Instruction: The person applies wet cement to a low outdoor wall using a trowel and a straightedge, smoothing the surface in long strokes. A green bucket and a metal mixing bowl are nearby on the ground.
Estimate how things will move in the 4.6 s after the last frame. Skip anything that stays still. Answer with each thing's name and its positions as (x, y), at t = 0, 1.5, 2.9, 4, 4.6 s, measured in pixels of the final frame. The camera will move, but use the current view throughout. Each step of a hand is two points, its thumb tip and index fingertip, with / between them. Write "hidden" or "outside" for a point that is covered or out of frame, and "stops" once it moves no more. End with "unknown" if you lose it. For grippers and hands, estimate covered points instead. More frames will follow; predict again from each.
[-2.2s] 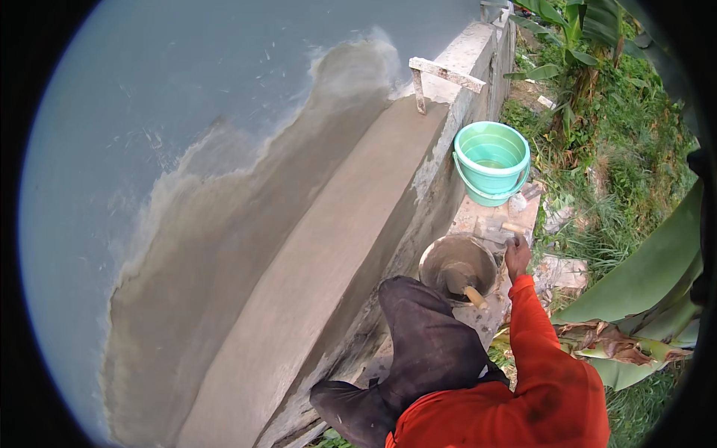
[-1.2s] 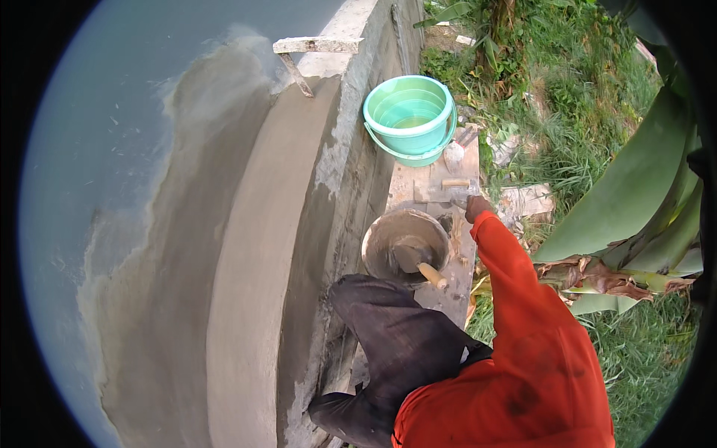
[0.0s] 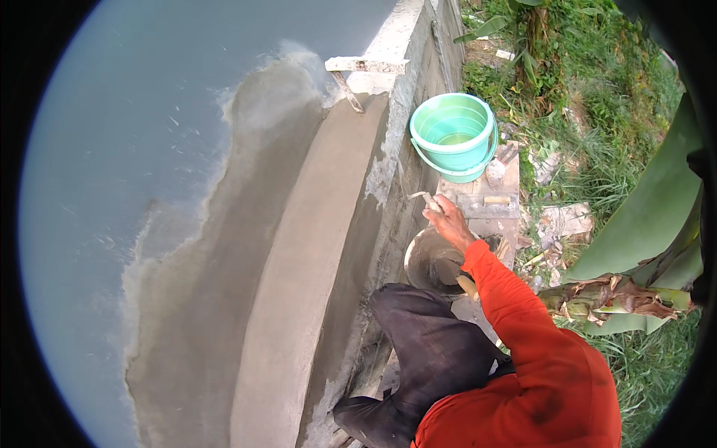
small pointed trowel with pale handle: (423, 196) (369, 276) (386, 176) (363, 300) (379, 206)
right hand: (429, 213)/(431, 202) (401, 283)/(392, 267) (405, 195)/(408, 194) (393, 298)/(389, 289) (401, 202)/(415, 194)

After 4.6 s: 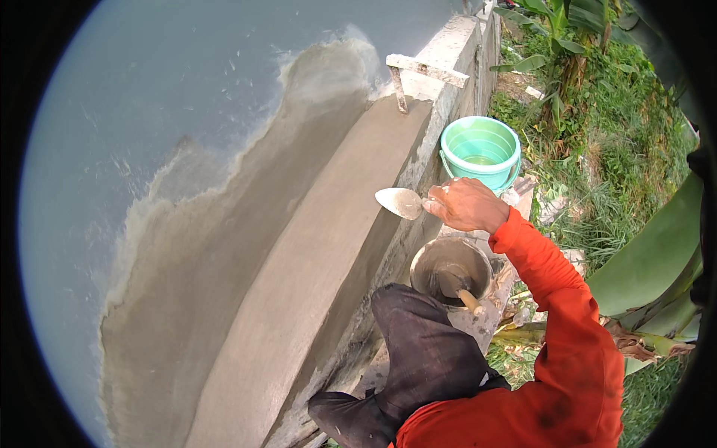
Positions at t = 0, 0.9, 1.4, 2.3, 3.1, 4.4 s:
small pointed trowel with pale handle: (410, 204) (431, 136) (408, 189) (369, 270) (359, 300) (314, 390)
right hand: (433, 205)/(445, 201) (443, 133)/(456, 138) (430, 198)/(440, 203) (383, 289)/(389, 291) (375, 325)/(384, 323) (333, 406)/(337, 398)

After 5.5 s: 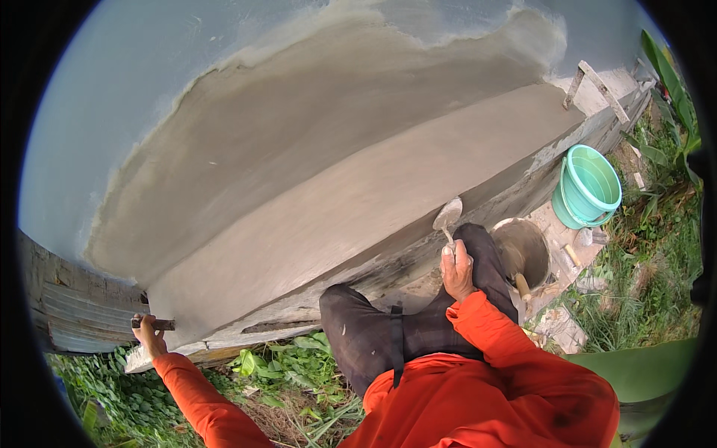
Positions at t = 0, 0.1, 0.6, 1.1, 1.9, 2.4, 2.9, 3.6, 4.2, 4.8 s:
small pointed trowel with pale handle: (447, 222) (437, 227) (349, 279) (320, 314) (455, 218) (443, 229) (547, 167) (461, 213) (356, 267) (288, 311)
right hand: (442, 251)/(445, 254) (439, 252)/(439, 255) (354, 305)/(364, 301) (347, 337)/(350, 324) (472, 237)/(482, 235) (459, 243)/(471, 245) (556, 174)/(563, 185) (456, 237)/(458, 237) (357, 296)/(365, 289) (305, 330)/(305, 321)

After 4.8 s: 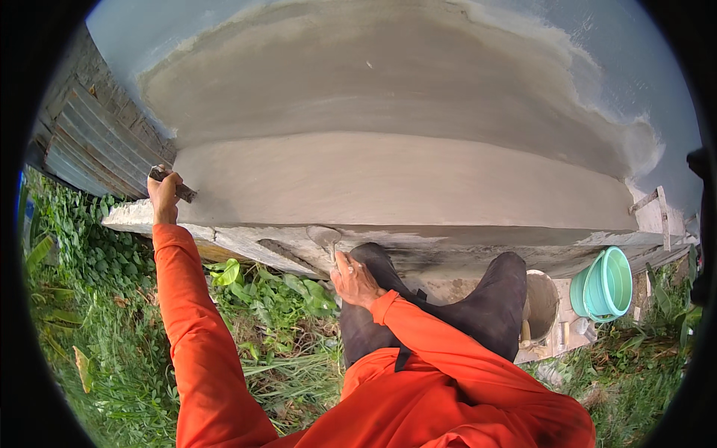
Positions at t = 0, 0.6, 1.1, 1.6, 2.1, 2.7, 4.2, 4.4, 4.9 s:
small pointed trowel with pale handle: (328, 243) (270, 250) (291, 238) (357, 243) (255, 240) (251, 240) (264, 251) (303, 246) (437, 245)
right hand: (335, 270)/(340, 261) (273, 274)/(278, 263) (292, 267)/(298, 253) (355, 271)/(363, 268) (256, 267)/(262, 256) (256, 267)/(259, 254) (250, 270)/(254, 272) (287, 267)/(289, 269) (425, 257)/(418, 257)

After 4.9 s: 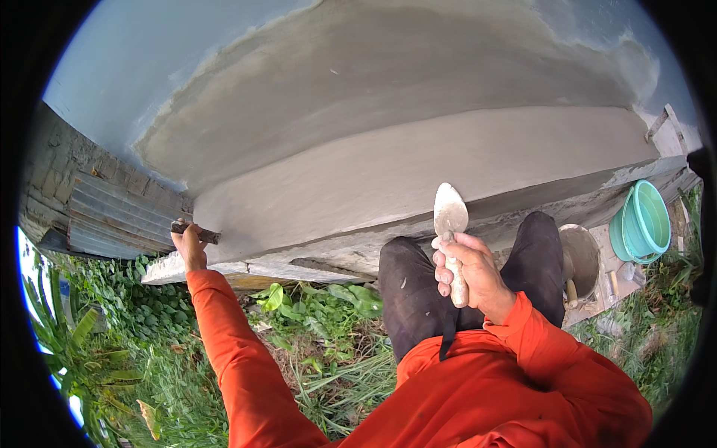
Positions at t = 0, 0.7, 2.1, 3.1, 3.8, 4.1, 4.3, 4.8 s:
small pointed trowel with pale handle: (450, 227) (489, 217) (450, 223) (507, 237) (512, 206) (513, 209) (489, 214) (441, 238)
right hand: (441, 242)/(435, 243) (487, 226)/(477, 228) (455, 253)/(456, 247) (511, 256)/(507, 246) (516, 232)/(514, 229) (515, 230)/(508, 239) (491, 236)/(485, 244) (449, 261)/(456, 263)

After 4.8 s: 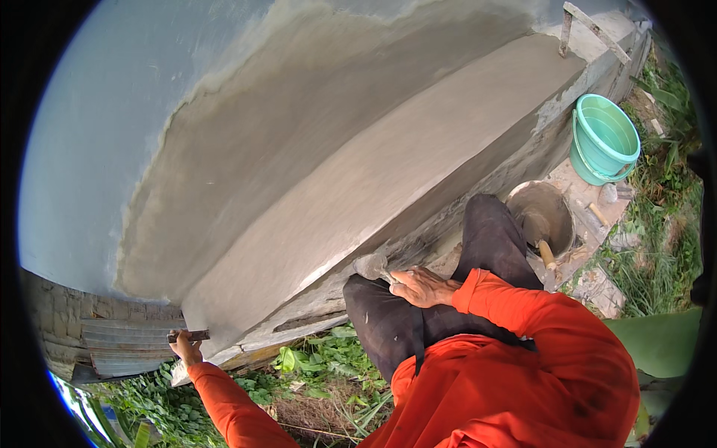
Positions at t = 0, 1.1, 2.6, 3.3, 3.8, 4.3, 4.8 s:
small pointed trowel with pale handle: (376, 269) (460, 190) (423, 228) (509, 169) (424, 218) (338, 296) (387, 239)
right hand: (392, 288)/(402, 284) (478, 206)/(488, 211) (448, 240)/(456, 240) (524, 172)/(532, 194) (438, 221)/(455, 228) (365, 314)/(372, 301) (405, 262)/(404, 252)

